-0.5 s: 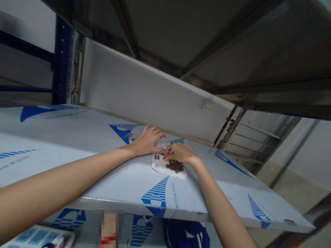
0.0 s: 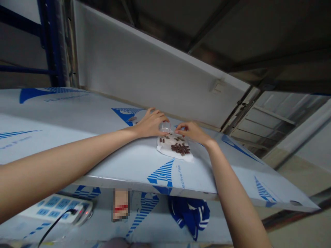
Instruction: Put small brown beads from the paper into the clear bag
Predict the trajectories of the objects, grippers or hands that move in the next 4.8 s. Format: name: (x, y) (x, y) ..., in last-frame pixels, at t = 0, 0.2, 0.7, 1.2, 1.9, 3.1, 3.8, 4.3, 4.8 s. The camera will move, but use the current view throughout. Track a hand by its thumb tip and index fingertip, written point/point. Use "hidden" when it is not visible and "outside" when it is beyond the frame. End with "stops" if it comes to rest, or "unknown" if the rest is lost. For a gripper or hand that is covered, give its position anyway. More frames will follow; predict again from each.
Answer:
small clear plastic bag: (164, 127) (164, 128) (164, 130) (166, 128) (161, 122) (160, 122) (163, 124) (164, 123) (165, 127)
left hand: (168, 134)/(167, 123) (168, 135)/(167, 124) (168, 136)/(167, 125) (171, 135)/(170, 124) (167, 127)/(165, 118) (167, 129)/(165, 119) (169, 128)/(168, 120) (169, 129)/(168, 121) (172, 134)/(170, 124)
right hand: (177, 132)/(175, 134) (176, 139)/(175, 137) (174, 140)/(173, 142) (174, 123)/(174, 124) (165, 142)/(163, 142) (169, 133)/(167, 133) (179, 142)/(175, 142) (175, 140)/(174, 141) (171, 123)/(169, 125)

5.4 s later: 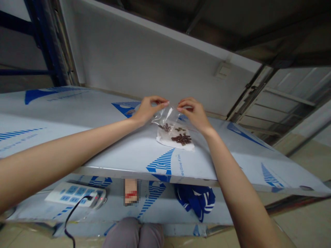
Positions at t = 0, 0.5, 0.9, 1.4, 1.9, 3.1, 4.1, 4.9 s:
small clear plastic bag: (167, 118) (168, 116) (169, 115) (158, 115) (164, 117) (167, 110) (172, 110) (170, 116)
left hand: (169, 103)/(168, 103) (168, 103)/(167, 101) (169, 103)/(168, 104) (163, 101)/(162, 104) (168, 108)/(166, 110) (168, 98)/(168, 100) (170, 97)/(168, 101) (173, 102)/(172, 105)
right hand: (177, 108)/(177, 109) (178, 107)/(179, 108) (177, 106)/(178, 108) (183, 134)/(181, 133) (180, 136)/(181, 138) (177, 108)/(177, 108) (180, 101)/(181, 97) (178, 104)/(184, 99)

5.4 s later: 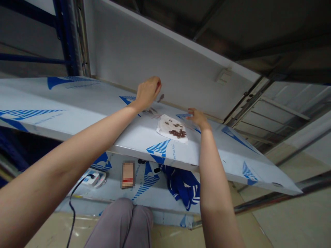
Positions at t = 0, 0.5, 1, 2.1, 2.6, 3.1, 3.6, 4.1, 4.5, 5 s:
small clear plastic bag: (159, 95) (149, 108) hidden hidden hidden (145, 105) stops
small clear plastic bag: (189, 123) (188, 123) (173, 111) (163, 111) (170, 112) (169, 109) (166, 111) (171, 115) stops
left hand: (159, 85)/(158, 85) (151, 107)/(151, 109) (171, 108)/(167, 112) (169, 103)/(165, 108) (167, 109)/(164, 112) (170, 113)/(172, 97) (170, 111)/(170, 101) (175, 118)/(176, 107) (176, 121)/(177, 109) (174, 118)/(176, 107)
right hand: (185, 118)/(185, 111) (186, 122)/(187, 122) (175, 105)/(175, 105) (164, 108)/(164, 109) (173, 108)/(172, 111) (173, 109)/(170, 111) (175, 110)/(172, 114) (185, 134)/(184, 132) (182, 119)/(180, 119) (184, 115)/(182, 117)

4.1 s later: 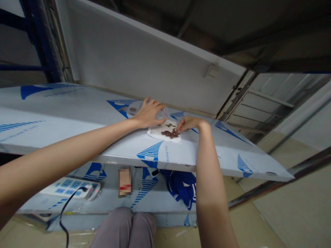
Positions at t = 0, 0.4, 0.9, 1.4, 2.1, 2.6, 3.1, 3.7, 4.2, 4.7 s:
small clear plastic bag: (161, 116) (163, 116) (162, 115) (162, 115) (159, 116) (159, 116) (160, 117) (159, 122) stops
left hand: (166, 119)/(166, 107) (167, 121)/(167, 109) (165, 119)/(166, 107) (165, 118)/(166, 107) (165, 115)/(166, 107) (165, 116)/(165, 109) (167, 118)/(166, 110) (166, 125)/(166, 114) (162, 131)/(165, 123) (162, 131)/(165, 120)
right hand: (178, 133)/(177, 132) (174, 119)/(172, 119) (175, 115)/(174, 117) (175, 131)/(173, 131) (175, 120)/(174, 120) (175, 130)/(173, 130) (170, 108)/(170, 109) (173, 123)/(170, 122) stops

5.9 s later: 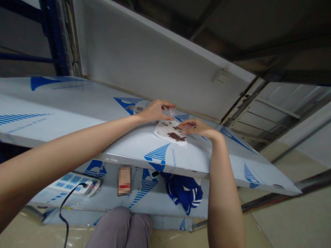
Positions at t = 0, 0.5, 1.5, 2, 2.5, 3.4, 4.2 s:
small clear plastic bag: (168, 114) (173, 116) (171, 109) (171, 108) (172, 111) (170, 115) (172, 113)
left hand: (174, 119)/(176, 107) (175, 123)/(179, 108) (173, 118)/(175, 102) (164, 115)/(166, 114) (167, 118)/(167, 121) (169, 111)/(169, 115) (170, 124)/(174, 119)
right hand: (183, 134)/(179, 129) (183, 138)/(182, 137) (171, 105)/(168, 111) (181, 104)/(181, 104) (182, 105)/(181, 105) (178, 108)/(176, 109) (180, 106)/(178, 106)

